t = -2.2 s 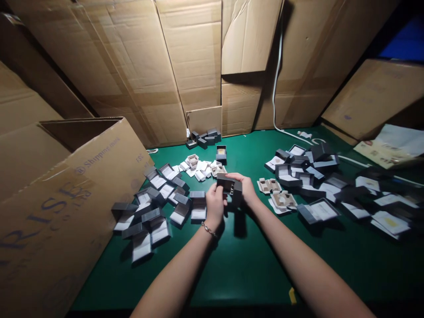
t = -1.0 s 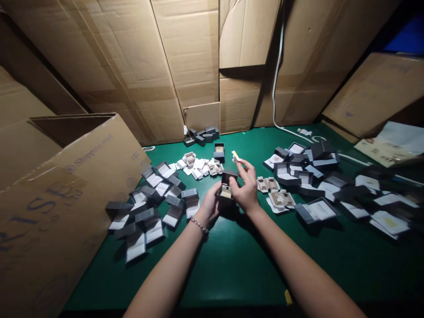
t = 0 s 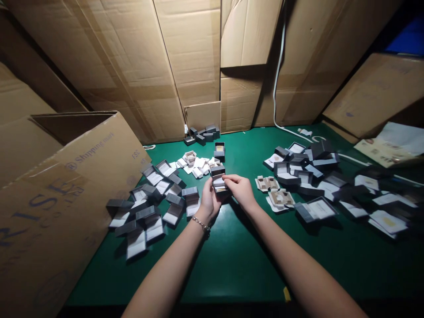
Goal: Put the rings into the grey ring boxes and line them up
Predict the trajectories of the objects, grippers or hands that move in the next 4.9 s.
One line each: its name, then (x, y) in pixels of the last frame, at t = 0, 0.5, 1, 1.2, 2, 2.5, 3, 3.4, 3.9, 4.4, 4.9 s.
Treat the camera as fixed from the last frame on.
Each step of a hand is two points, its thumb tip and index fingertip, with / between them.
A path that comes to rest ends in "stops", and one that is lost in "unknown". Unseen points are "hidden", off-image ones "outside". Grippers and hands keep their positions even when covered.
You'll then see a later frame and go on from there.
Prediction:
bunch of white box inserts: (266, 184) (266, 184) (266, 184) (266, 184) (266, 184) (266, 184) (234, 171) (234, 171) (241, 171) (230, 175) (231, 176)
left hand: (215, 176)/(221, 174) (225, 188)/(219, 177) (225, 190)/(220, 179) (226, 190)/(221, 178) (229, 192)/(225, 178) (217, 181)/(216, 179) (203, 177)/(213, 173) stops
right hand: (225, 180)/(220, 178) (225, 181)/(224, 179) (224, 182)/(227, 170) (222, 186)/(221, 175) (219, 184)/(221, 179) (236, 171)/(244, 159) (235, 180)/(235, 164) (232, 178)/(242, 163) (239, 168)/(252, 156) (227, 178)/(231, 168) (228, 179)/(231, 166)

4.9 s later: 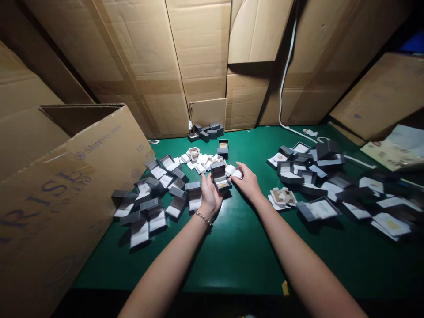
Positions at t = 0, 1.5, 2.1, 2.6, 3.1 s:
bunch of white box inserts: (234, 172) (241, 170) (245, 169) (237, 172) (229, 177)
left hand: (204, 172)/(219, 167) (200, 168)/(210, 162) (200, 168)/(212, 162) (200, 168)/(214, 162) (205, 169)/(210, 162)
right hand: (231, 176)/(234, 163) (246, 164)/(242, 164) (255, 157)/(245, 164) (237, 162)/(240, 168) (223, 179)/(229, 174)

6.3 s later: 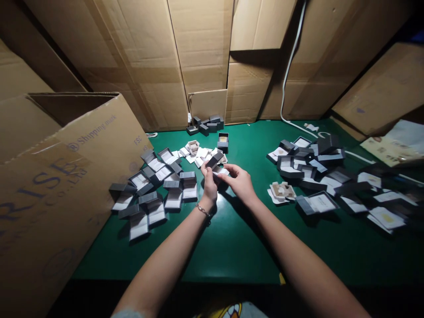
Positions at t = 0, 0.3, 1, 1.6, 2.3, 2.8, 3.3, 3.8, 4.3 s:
left hand: (207, 165)/(208, 158) (209, 165)/(206, 160) (211, 165)/(207, 160) (226, 173)/(222, 165) (225, 174)/(223, 168) (224, 176)/(221, 168) (223, 177)/(220, 166) (223, 179)/(221, 163) (219, 176)/(216, 170)

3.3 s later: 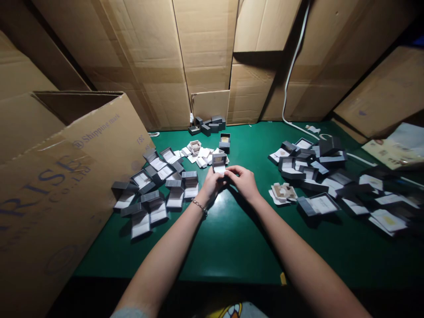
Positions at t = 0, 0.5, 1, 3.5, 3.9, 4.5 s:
white lid liner: (195, 147) (195, 147) (195, 147) (191, 144) (216, 158) (235, 163)
right hand: (225, 172)/(224, 171) (228, 174)/(225, 174) (229, 174)/(224, 175) (190, 152)/(188, 150) (223, 159)/(217, 153) (240, 164)/(239, 165)

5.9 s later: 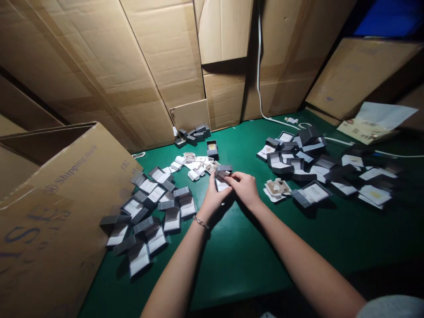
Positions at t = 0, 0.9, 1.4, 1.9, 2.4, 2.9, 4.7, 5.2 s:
grey ring box: (223, 178) (229, 182) (237, 177) (234, 177) (231, 179) (197, 187) stops
white ring cushion insert: (222, 185) (227, 188) (233, 182) (231, 181) (230, 185) (194, 191) stops
grey ring box: (181, 140) (181, 140) (181, 140) (181, 140) (181, 140) (181, 140) (193, 145) (211, 150)
left hand: (233, 187)/(219, 169) (233, 193)/(229, 173) (230, 184)/(223, 174) (239, 209)/(246, 210) (254, 225)/(258, 222) (252, 228)/(256, 227) (253, 217)/(259, 226) (253, 215)/(260, 222)
right hand: (226, 176)/(226, 181) (231, 176)/(229, 174) (236, 170)/(239, 173) (235, 172)/(236, 164) (237, 175)/(235, 171) (221, 178)/(221, 175) (196, 144)/(202, 143) unknown

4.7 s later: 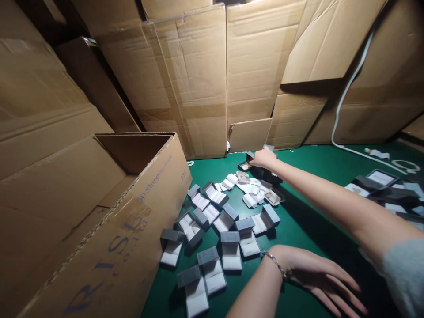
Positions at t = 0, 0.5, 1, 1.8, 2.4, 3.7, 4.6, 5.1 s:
grey ring box: (247, 163) (270, 172) (299, 185) stops
grey ring box: (277, 164) (277, 164) (283, 155) (339, 161) outside outside outside (413, 262)
left hand: (355, 290)/(363, 307) (360, 289)/(366, 302) (362, 288)/(367, 308) (334, 239)/(349, 259) (321, 226)/(319, 227) (301, 208)/(300, 208) (324, 227)/(315, 217) (309, 213)/(301, 211)

